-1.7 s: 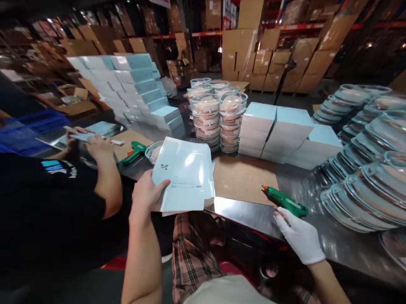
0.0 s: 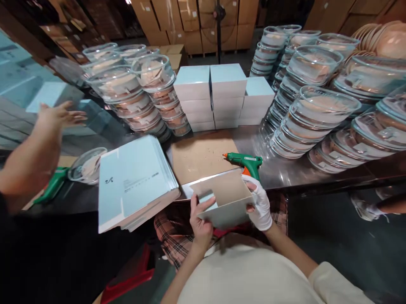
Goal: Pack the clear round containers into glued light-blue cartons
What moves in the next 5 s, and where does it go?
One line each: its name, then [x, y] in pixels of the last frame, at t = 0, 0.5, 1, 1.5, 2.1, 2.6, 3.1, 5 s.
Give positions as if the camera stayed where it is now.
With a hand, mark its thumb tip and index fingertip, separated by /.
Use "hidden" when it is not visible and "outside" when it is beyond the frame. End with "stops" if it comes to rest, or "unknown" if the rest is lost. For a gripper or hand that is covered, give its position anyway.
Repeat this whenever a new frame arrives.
light-blue carton: [223, 201] [235, 207] [219, 213] [226, 212] [222, 207] [226, 209] [224, 219] [231, 181]
green hot glue gun: [246, 161] [246, 161] [251, 158] [254, 161] [258, 165] [244, 160] stops
clear round container: [327, 107] [327, 107] [327, 107] [327, 107] [327, 107] [327, 107] [327, 107] [281, 154]
right hand: [247, 208]/[243, 181] [251, 185]/[256, 176] [255, 171]/[259, 173] unknown

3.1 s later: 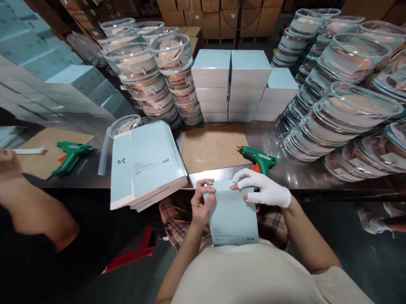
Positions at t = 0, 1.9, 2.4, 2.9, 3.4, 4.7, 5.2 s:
light-blue carton: [233, 214] [245, 176] [228, 173] [226, 174] [229, 176] [233, 198] [234, 203]
green hot glue gun: [258, 158] [258, 158] [258, 158] [258, 158] [261, 160] [279, 176] [257, 156]
clear round container: [363, 106] [309, 154] [225, 170] hidden hidden hidden hidden
left hand: [213, 193]/[215, 191] [225, 214]/[216, 165] [207, 198]/[210, 172] [215, 191]/[203, 175] [221, 195]/[212, 185] [228, 193]/[220, 186] [224, 198]/[217, 189]
right hand: [240, 195]/[231, 189] [316, 158]/[326, 134] [282, 178]/[280, 151] [243, 167]/[251, 154] [262, 175]/[266, 175] [267, 187]/[269, 189] [259, 159]/[259, 162]

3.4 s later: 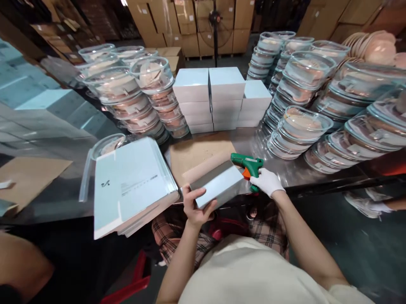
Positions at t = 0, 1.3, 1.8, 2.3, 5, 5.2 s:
light-blue carton: [217, 184] [224, 206] [224, 210] [226, 218] [260, 79] [260, 79]
light-blue carton: hidden hidden hidden hidden [221, 210] [222, 228]
green hot glue gun: [249, 165] [265, 178] [243, 162] [247, 162] stops
left hand: [213, 204]/[202, 196] [219, 202]/[211, 195] [215, 207]/[208, 199] [210, 202]/[193, 187] [206, 219]/[202, 214] [206, 229]/[206, 207]
right hand: [251, 179]/[255, 178] [256, 190]/[259, 192] [245, 164]/[247, 167] [245, 205]/[228, 189] [237, 180]/[232, 174] [245, 226]/[230, 230]

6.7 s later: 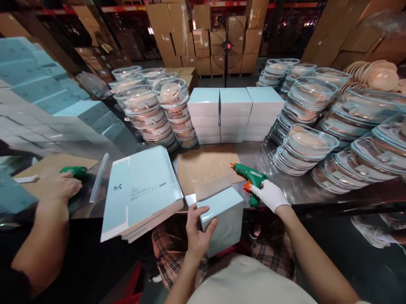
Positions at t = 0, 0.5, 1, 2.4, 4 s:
light-blue carton: [220, 218] [222, 226] [234, 224] [234, 236] [219, 181]
green hot glue gun: [251, 177] [264, 168] [249, 206] [256, 178] [256, 178]
left hand: [212, 219]/[206, 212] [213, 211]/[208, 206] [229, 209]/[224, 203] [217, 214]/[213, 208] [219, 199]/[206, 187]
right hand: [253, 186]/[262, 193] [258, 183]/[263, 183] [244, 222]/[248, 220] [242, 220]/[233, 206] [303, 132]/[308, 119]

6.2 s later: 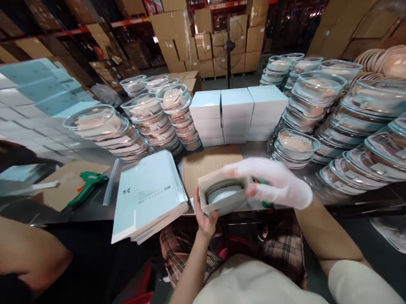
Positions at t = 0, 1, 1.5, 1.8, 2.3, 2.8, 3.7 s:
light-blue carton: [225, 191] [225, 188] [229, 220] [234, 221] [235, 222] [232, 222] [233, 231]
green hot glue gun: [265, 194] [260, 177] [277, 175] [270, 205] [259, 201] [255, 174] [250, 173]
left hand: [214, 212]/[197, 188] [220, 205]/[213, 194] [219, 209]/[216, 204] [228, 211]/[224, 204] [228, 211]/[222, 204] [219, 210]/[214, 204] [221, 213]/[214, 208]
right hand: [244, 194]/[231, 182] [262, 188]/[267, 188] [265, 190]/[268, 195] [260, 214]/[260, 213] [255, 215]/[258, 215] [256, 173]/[258, 184] [243, 217]/[233, 204]

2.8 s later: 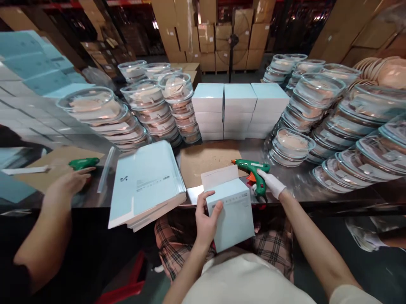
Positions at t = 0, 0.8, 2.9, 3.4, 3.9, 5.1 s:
light-blue carton: [230, 212] [231, 219] hidden [206, 81] stops
left hand: [219, 200]/[213, 194] [221, 202]/[214, 198] [184, 226]/[183, 208] [174, 224]/[180, 239] [213, 219]/[213, 212] [257, 203]/[250, 203]
right hand: [255, 168]/[255, 179] [241, 207]/[232, 195] unknown

